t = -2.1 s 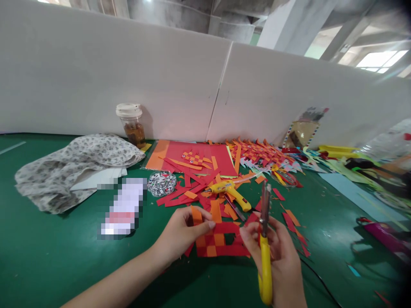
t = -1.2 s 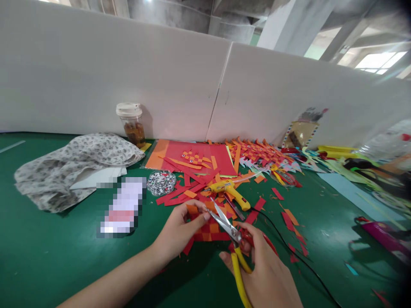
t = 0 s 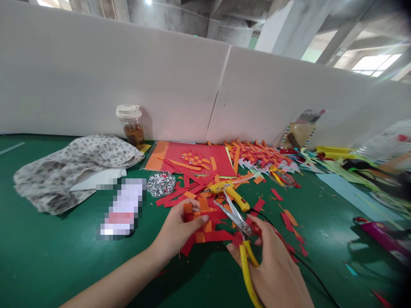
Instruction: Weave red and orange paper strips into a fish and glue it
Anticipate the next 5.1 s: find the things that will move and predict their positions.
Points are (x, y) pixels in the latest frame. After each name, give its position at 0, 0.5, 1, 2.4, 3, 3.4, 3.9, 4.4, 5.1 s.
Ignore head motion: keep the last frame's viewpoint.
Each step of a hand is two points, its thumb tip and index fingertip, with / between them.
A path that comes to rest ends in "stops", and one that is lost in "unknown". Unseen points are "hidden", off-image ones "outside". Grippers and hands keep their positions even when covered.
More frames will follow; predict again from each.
red and orange woven paper fish: (205, 226) (206, 230) (208, 230) (205, 234) (206, 233) (208, 237) (211, 242) (212, 244) (213, 249)
scissors with yellow and red handles: (247, 238) (239, 242) (237, 245) (241, 247) (235, 247) (234, 246) (234, 244) (233, 245) (235, 250)
left hand: (209, 216)/(198, 211) (211, 220)/(206, 215) (213, 224)/(208, 217) (215, 226)/(201, 212) (211, 217)/(204, 215) (213, 222)/(205, 221) (215, 225)/(213, 222) (218, 228)/(219, 222) (218, 230)/(218, 227)
right hand: (235, 241)/(251, 219) (229, 250)/(241, 226) (230, 253)/(237, 225) (235, 257)/(240, 224) (224, 253)/(240, 232) (224, 253)/(238, 226) (224, 254)/(236, 224) (222, 255)/(234, 226) (227, 259)/(232, 230)

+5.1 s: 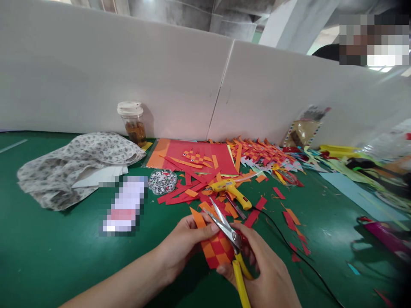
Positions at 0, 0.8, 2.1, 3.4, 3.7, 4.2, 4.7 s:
red and orange woven paper fish: (215, 246) (217, 245) (215, 247) (205, 230) (206, 228) (208, 238) (207, 237)
scissors with yellow and red handles: (237, 248) (241, 246) (237, 248) (261, 238) (258, 237) (233, 243) (236, 241)
left hand: (221, 228)/(220, 225) (220, 218)/(213, 219) (224, 226)/(218, 231) (208, 207)/(205, 217) (210, 216)/(204, 213) (215, 218)/(211, 219) (214, 212)/(209, 216)
right hand: (229, 257)/(234, 228) (235, 255)/(239, 230) (225, 259)/(232, 230) (244, 239)/(258, 221) (244, 239)/(258, 216) (224, 248)/(235, 224) (225, 248)/(238, 222)

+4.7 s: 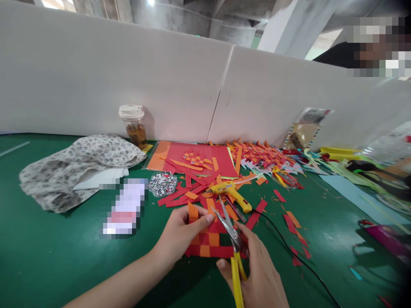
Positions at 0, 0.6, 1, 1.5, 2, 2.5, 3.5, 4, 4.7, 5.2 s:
red and orange woven paper fish: (207, 240) (211, 243) (212, 248) (213, 248) (213, 248) (213, 248) (211, 245) (210, 248) (204, 238) (207, 241)
scissors with yellow and red handles: (236, 245) (231, 249) (232, 251) (232, 251) (232, 251) (233, 251) (234, 250) (235, 253) (255, 244) (259, 240)
left hand: (214, 215)/(209, 219) (215, 223)/(210, 226) (218, 225)/(214, 227) (219, 225)/(213, 228) (218, 224)/(213, 228) (219, 225)/(213, 229) (219, 224)/(217, 230) (221, 226)/(218, 231) (215, 221)/(209, 223) (220, 238)/(214, 230)
right hand: (225, 251)/(238, 225) (220, 254)/(235, 227) (220, 257)/(232, 230) (219, 259)/(231, 234) (217, 260)/(231, 235) (218, 259)/(230, 239) (222, 257)/(235, 232) (222, 258)/(232, 236) (240, 247)/(251, 230) (236, 240)/(247, 229)

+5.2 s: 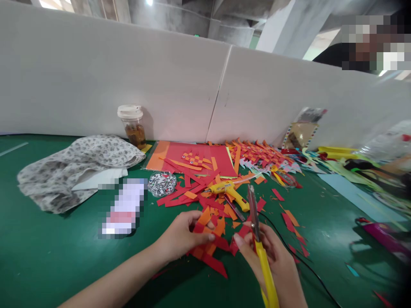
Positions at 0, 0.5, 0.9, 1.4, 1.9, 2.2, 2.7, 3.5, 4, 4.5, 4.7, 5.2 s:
red and orange woven paper fish: (205, 240) (210, 249) (210, 229) (227, 207) (212, 210) (207, 207) (208, 206) (212, 214) (192, 195) (192, 209) (189, 210) (189, 218)
scissors with yellow and red handles: (258, 239) (249, 231) (254, 231) (287, 245) (274, 242) (281, 238) (272, 237) (255, 237) (288, 233) (283, 229) (255, 241) (253, 246)
left hand: (218, 237)/(212, 229) (223, 249)/(219, 240) (201, 200)/(196, 203) (225, 237)/(220, 220) (217, 220)/(214, 213) (214, 216)/(210, 211) (214, 214)/(210, 212) (216, 216)/(211, 215) (197, 197)/(198, 204) (196, 214)/(194, 213) (194, 216)/(191, 208) (201, 231)/(195, 215)
right hand: (234, 239)/(245, 227) (223, 232)/(233, 218) (228, 233)/(237, 218) (248, 229)/(265, 220) (241, 234)/(253, 224) (248, 230)/(258, 220) (238, 231)/(253, 220) (224, 237)/(239, 221) (252, 227)/(267, 218) (268, 230)/(273, 215) (250, 249)/(247, 222) (249, 267)/(242, 226)

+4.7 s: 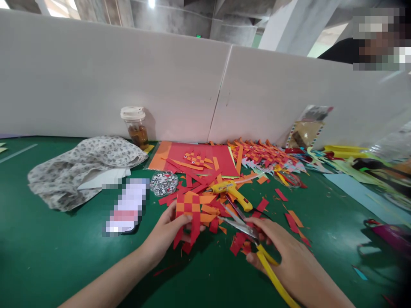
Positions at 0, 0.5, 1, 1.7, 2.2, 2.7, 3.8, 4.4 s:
red and orange woven paper fish: (190, 209) (190, 217) (191, 215) (190, 217) stops
scissors with yellow and red handles: (257, 240) (254, 246) (236, 243) (232, 241) (237, 237) (235, 242) (238, 245) (239, 245)
left hand: (195, 215)/(192, 207) (201, 230)/(196, 214) (202, 230)/(196, 215) (202, 232)/(196, 216) (203, 232)/(199, 222) (204, 238)/(199, 222) (205, 238)/(199, 229) (208, 239)/(201, 229)
right hand: (251, 249)/(249, 221) (250, 267)/(243, 226) (230, 269)/(227, 222) (225, 265)/(224, 220) (228, 261)/(227, 218) (229, 270)/(227, 224) (232, 271)/(229, 232) (234, 270)/(231, 234)

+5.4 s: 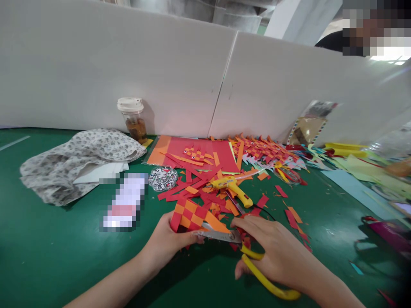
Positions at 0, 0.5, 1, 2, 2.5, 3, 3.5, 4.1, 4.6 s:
red and orange woven paper fish: (189, 216) (190, 216) (190, 216) (190, 217) (186, 208) (200, 207) (200, 205) (214, 206) (220, 224)
scissors with yellow and red handles: (241, 242) (241, 242) (248, 239) (244, 243) (266, 233) (277, 234) (261, 243) (257, 227) (255, 229)
left hand: (206, 235)/(200, 224) (207, 235)/(202, 227) (208, 232)/(201, 223) (209, 235)/(203, 226) (196, 213)/(192, 212) (195, 208)/(193, 222) (195, 206)/(189, 203) (191, 212)/(204, 212) (199, 234)/(216, 235)
right hand: (235, 270)/(230, 225) (234, 269)/(232, 228) (242, 267)/(237, 224) (239, 271)/(235, 227) (256, 239)/(260, 222) (266, 237)/(272, 226) (267, 253)/(266, 227) (249, 216)/(245, 200) (238, 203)/(229, 193)

